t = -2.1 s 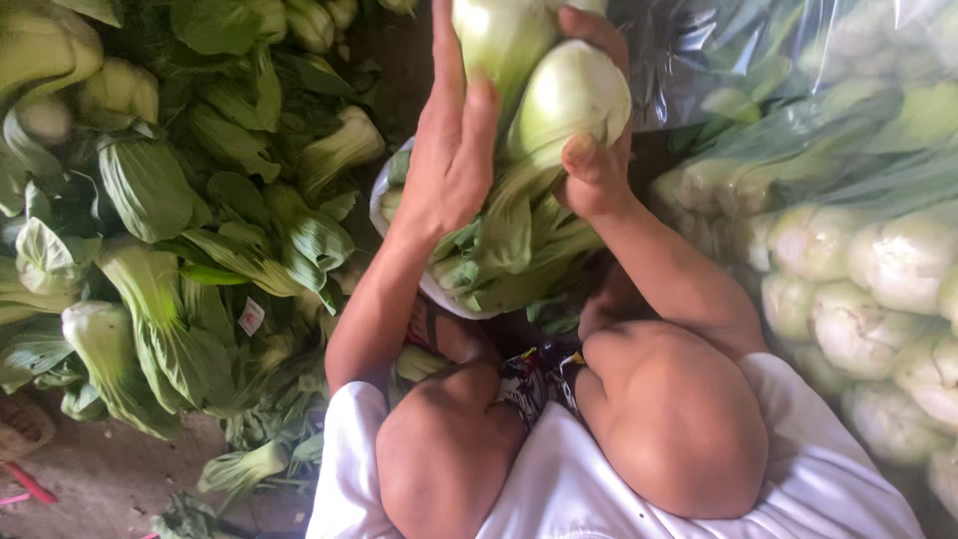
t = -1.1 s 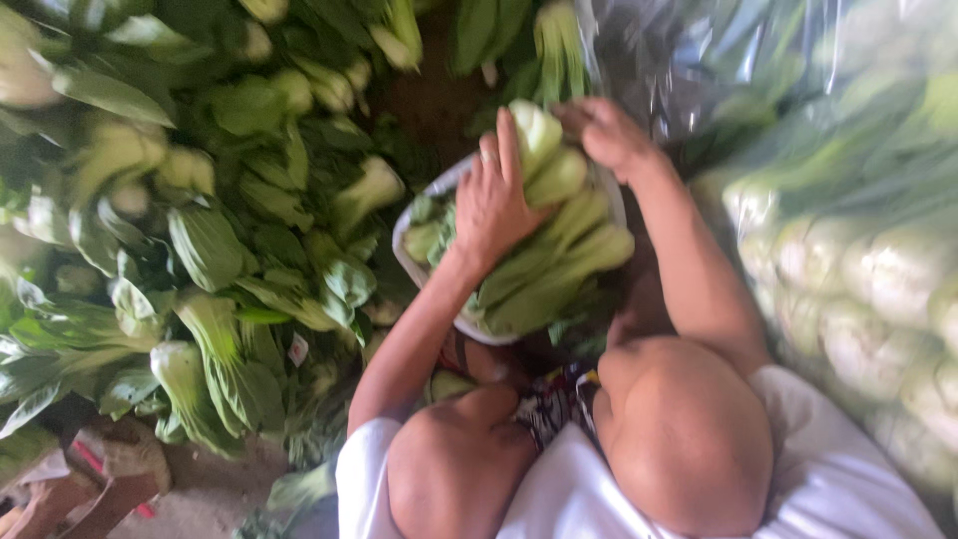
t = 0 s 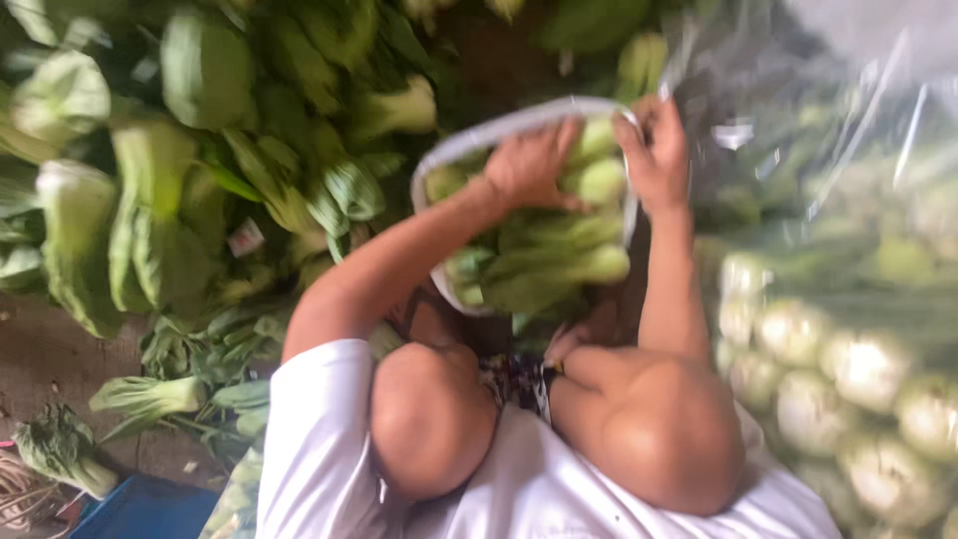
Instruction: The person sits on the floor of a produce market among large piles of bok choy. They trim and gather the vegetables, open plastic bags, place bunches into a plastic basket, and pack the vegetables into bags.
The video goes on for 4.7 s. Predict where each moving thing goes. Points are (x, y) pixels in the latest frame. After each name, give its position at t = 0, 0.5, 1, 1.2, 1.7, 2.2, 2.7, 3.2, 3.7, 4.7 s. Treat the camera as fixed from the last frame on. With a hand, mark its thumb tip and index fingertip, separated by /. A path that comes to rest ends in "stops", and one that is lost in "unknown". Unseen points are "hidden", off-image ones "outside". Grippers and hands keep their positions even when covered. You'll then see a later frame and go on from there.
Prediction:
clear plastic bag with rolled rim, holding bok choy: (527, 207) (522, 199) (534, 162) (532, 170) (532, 179) (539, 144) (542, 128) (587, 109) stops
bunch of two bok choy heads: (584, 165) (531, 119) (531, 119) (531, 119) (531, 119) hidden hidden hidden hidden hidden
bok choy head with round white base: hidden hidden hidden hidden hidden hidden hidden (242, 306) (242, 306) (298, 267)
left hand: (584, 213)/(572, 112) (462, 171)/(456, 134) (481, 117)/(468, 89) (464, 119)/(451, 109) (469, 278)/(454, 257) (464, 254)/(459, 256) (471, 247)/(460, 238) (363, 245)/(353, 246) (343, 409)/(337, 395) (327, 413)/(331, 386)
right hand: (609, 125)/(629, 120) (598, 163)/(617, 115) (624, 94)/(653, 14) (542, 156)/(558, 91) (682, 194)/(688, 172) (643, 187)/(625, 176) (627, 174)/(634, 150) (776, 96)/(793, 83) (417, 162)/(416, 121) (315, 255)/(325, 223)

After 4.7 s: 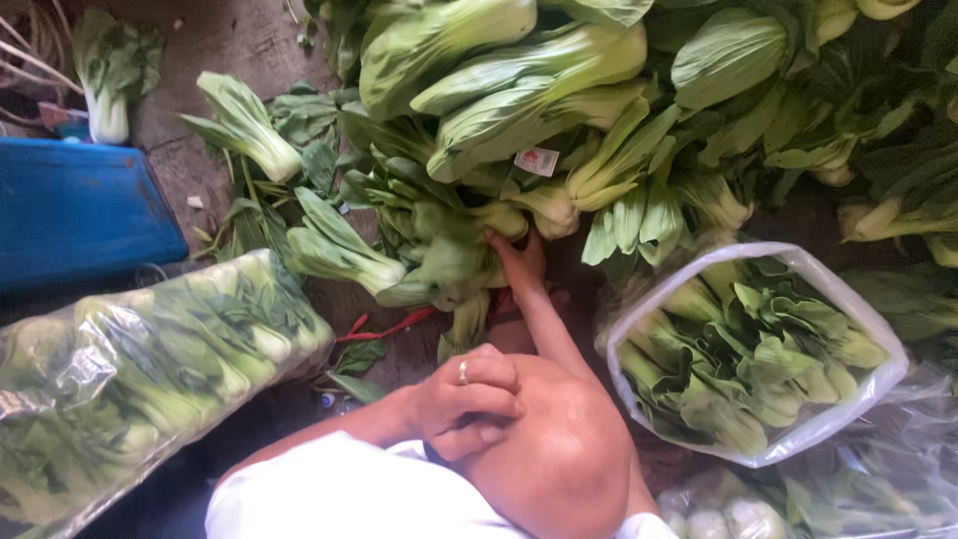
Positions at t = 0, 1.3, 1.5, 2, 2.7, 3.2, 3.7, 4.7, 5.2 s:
clear plastic bag with rolled rim, holding bok choy: (753, 352) (753, 352) (753, 352) (753, 352) (759, 379) (738, 397) (728, 383) stops
bok choy head with round white base: (479, 232) (519, 319) (609, 344) (846, 497) (663, 426) (653, 431) (709, 419) stops
large bok choy head with pale stalks: hidden (728, 302) (654, 301) (817, 377) (689, 390) (667, 395) (713, 403) stops
small bok choy head with pale green leaves: (347, 252) (347, 252) (347, 252) (347, 252) (347, 252) (347, 252) (383, 273) (428, 277) (471, 319)
small bok choy head with greenish base: hidden hidden hidden hidden (479, 338) (479, 338) (479, 338) (525, 280) (648, 294)
left hand: (487, 423)/(499, 401) (514, 371)/(517, 268) (578, 400)/(603, 283) (580, 374)/(662, 323) (615, 366)/(607, 364) (625, 418)/(631, 402) (390, 315)/(416, 260) (436, 334)/(456, 257) (484, 374)/(491, 283)
right hand: (490, 232)/(512, 214) (715, 378)/(793, 304) (643, 367)/(705, 279) outside/(821, 360) (651, 465)/(698, 371) (618, 447)/(669, 377) (616, 383)/(619, 344) (502, 312)/(543, 261) (608, 324)/(654, 280)

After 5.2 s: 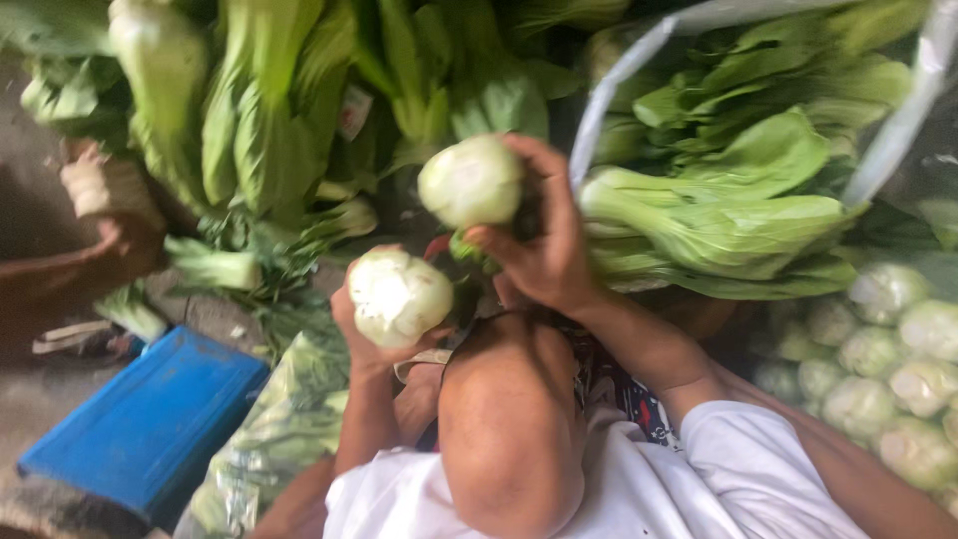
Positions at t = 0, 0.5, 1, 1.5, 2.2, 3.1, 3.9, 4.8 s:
clear plastic bag with rolled rim, holding bok choy: (748, 150) (748, 150) (728, 142) (748, 167) (730, 173) (622, 167) (603, 167) (549, 179)
small bok choy head with pale green leaves: (398, 296) (441, 268) (766, 194) (661, 129) (688, 160) (531, 177) stops
small bok choy head with greenish base: (472, 184) (468, 171) outside (719, 41) (766, 70) (547, 95) stops
bok choy head with drooping leaves: hidden hidden hidden hidden hidden hidden (913, 24) outside
left hand: (451, 329)/(396, 249) (479, 293)/(478, 180) (694, 28)/(641, 18) outside/(657, 49) (662, 18)/(627, 28) (478, 104)/(487, 60) outside outside
right hand: (472, 236)/(506, 140) (466, 338)/(522, 127) (799, 230)/outside (648, 164)/outside (618, 167)/(630, 60) outside (750, 199)/(761, 194) outside

